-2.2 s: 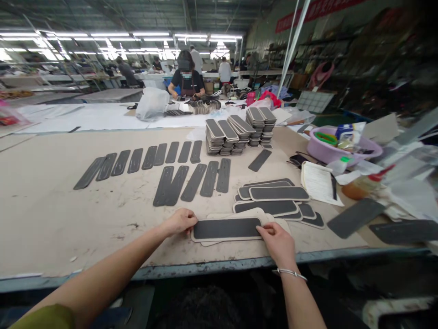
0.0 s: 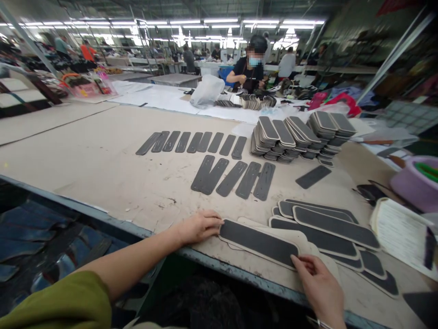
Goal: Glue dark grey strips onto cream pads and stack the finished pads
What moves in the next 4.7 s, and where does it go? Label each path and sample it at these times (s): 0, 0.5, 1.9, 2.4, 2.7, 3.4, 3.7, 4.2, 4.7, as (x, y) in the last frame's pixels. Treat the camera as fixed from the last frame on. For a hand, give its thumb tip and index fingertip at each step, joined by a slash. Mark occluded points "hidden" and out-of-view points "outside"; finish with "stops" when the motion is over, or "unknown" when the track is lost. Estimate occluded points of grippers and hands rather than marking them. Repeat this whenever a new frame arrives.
dark grey strip: (259, 242) (257, 243) (256, 241) (250, 237) (252, 237) (254, 243) (279, 267) (295, 271) (328, 223)
cream pad: (259, 244) (257, 244) (256, 242) (250, 238) (252, 238) (254, 244) (279, 268) (295, 272) (327, 224)
left hand: (219, 231)/(224, 226) (218, 237)/(223, 238) (218, 234)/(226, 241) (220, 235)/(225, 238) (222, 235)/(225, 237) (218, 227)/(227, 213) (252, 248)/(253, 243) (301, 267)/(290, 263) (345, 222)/(336, 214)
right hand: (294, 256)/(299, 261) (295, 256)/(299, 261) (233, 248)/(240, 224) (279, 263)/(291, 243) (286, 260)/(300, 246) (318, 269)/(308, 261) (368, 307)/(347, 290) outside/(409, 313) (378, 314)/(362, 294)

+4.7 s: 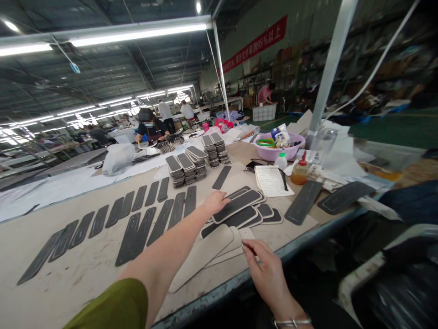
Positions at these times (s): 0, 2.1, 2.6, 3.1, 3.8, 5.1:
dark grey strip: (141, 233) (138, 226) (130, 228) (126, 227) (130, 228) (147, 301)
cream pad: (202, 256) hidden hidden (191, 269) stops
left hand: (231, 200)/(229, 197) (116, 245)/(121, 244) (102, 247)/(109, 246) (95, 251)/(103, 250) (91, 255)/(97, 252) (77, 311)/(93, 303)

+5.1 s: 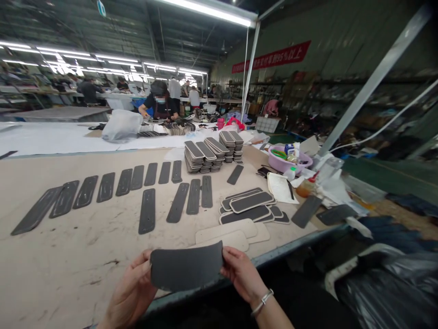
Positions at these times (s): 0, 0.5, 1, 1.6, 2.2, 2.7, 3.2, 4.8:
dark grey strip: (186, 267) (213, 253) (216, 250) (215, 251) (214, 251) (215, 250) (215, 251) (235, 242)
cream pad: (224, 243) (224, 243) (216, 252) (216, 253) (214, 253) (215, 252) (216, 252) (235, 240)
left hand: (151, 261)/(155, 259) (178, 260)/(176, 267) (179, 262)/(180, 267) (181, 263)/(180, 269) (180, 261)/(179, 268) (180, 262)/(179, 269) (180, 264)/(179, 262) unknown
right hand: (225, 250)/(218, 253) (247, 239)/(247, 233) (245, 239)/(248, 237) (245, 239)/(247, 237) (246, 238)/(246, 238) (245, 238)/(246, 238) (244, 239)/(246, 239) (236, 246)/(249, 224)

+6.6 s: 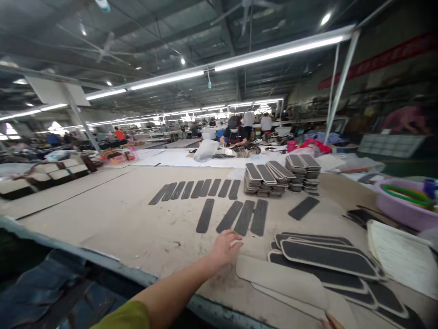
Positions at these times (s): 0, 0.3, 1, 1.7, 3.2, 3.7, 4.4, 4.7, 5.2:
dark grey strip: (205, 216) (205, 215) (202, 209) (243, 284) (267, 288) (268, 291) (265, 288) stops
cream pad: (281, 279) (281, 279) (271, 274) (289, 288) (266, 290) (267, 291) (264, 287) stops
left hand: (240, 242)/(241, 239) (198, 235)/(200, 234) (192, 215)/(192, 216) (217, 268)/(216, 267) (228, 275)/(227, 277) (227, 287)/(230, 270) (226, 291)/(232, 288) stops

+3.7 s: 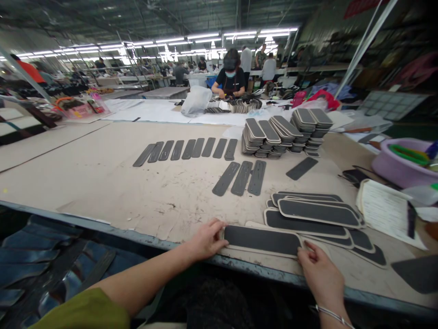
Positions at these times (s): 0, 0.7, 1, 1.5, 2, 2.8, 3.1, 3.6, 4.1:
left hand: (225, 242)/(228, 227) (225, 245)/(230, 242) (223, 244)/(231, 241) (223, 243)/(231, 241) (223, 244)/(231, 241) (223, 243)/(231, 242) (224, 244)/(231, 243) (219, 248)/(230, 242) (249, 258)/(260, 234)
right hand: (302, 249)/(305, 243) (303, 249)/(306, 242) (304, 248)/(303, 242) (304, 249)/(303, 245) (303, 250)/(303, 247) (294, 244)/(299, 231) (228, 253)/(233, 228) (286, 257)/(294, 237) (285, 255)/(293, 234)

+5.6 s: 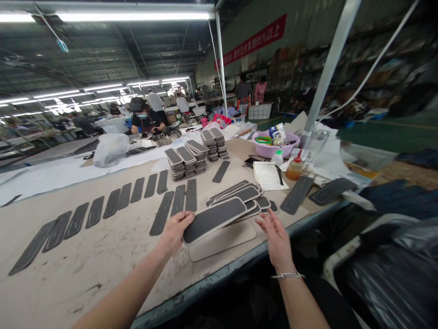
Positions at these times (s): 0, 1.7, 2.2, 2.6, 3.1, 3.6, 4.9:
dark grey strip: (214, 218) (234, 200) stops
cream pad: (214, 219) (234, 200) stops
dark grey strip: (162, 213) (149, 243) (200, 266) (195, 273) (203, 258) (206, 259) (208, 258)
cream pad: (223, 242) (223, 242) (223, 242) (223, 242) (223, 242) (198, 262) (198, 261)
left hand: (196, 215)/(196, 218) (102, 261)/(107, 265) (140, 291)/(145, 291) (146, 294)/(150, 298) (167, 272)/(163, 286) (169, 276)/(166, 287) (162, 294)/(170, 284)
right hand: (265, 221)/(267, 210) (231, 246)/(229, 233) (238, 246)/(232, 244) (233, 251)/(229, 246) (233, 237)/(235, 236) (231, 239)/(237, 240) (231, 241)/(236, 241)

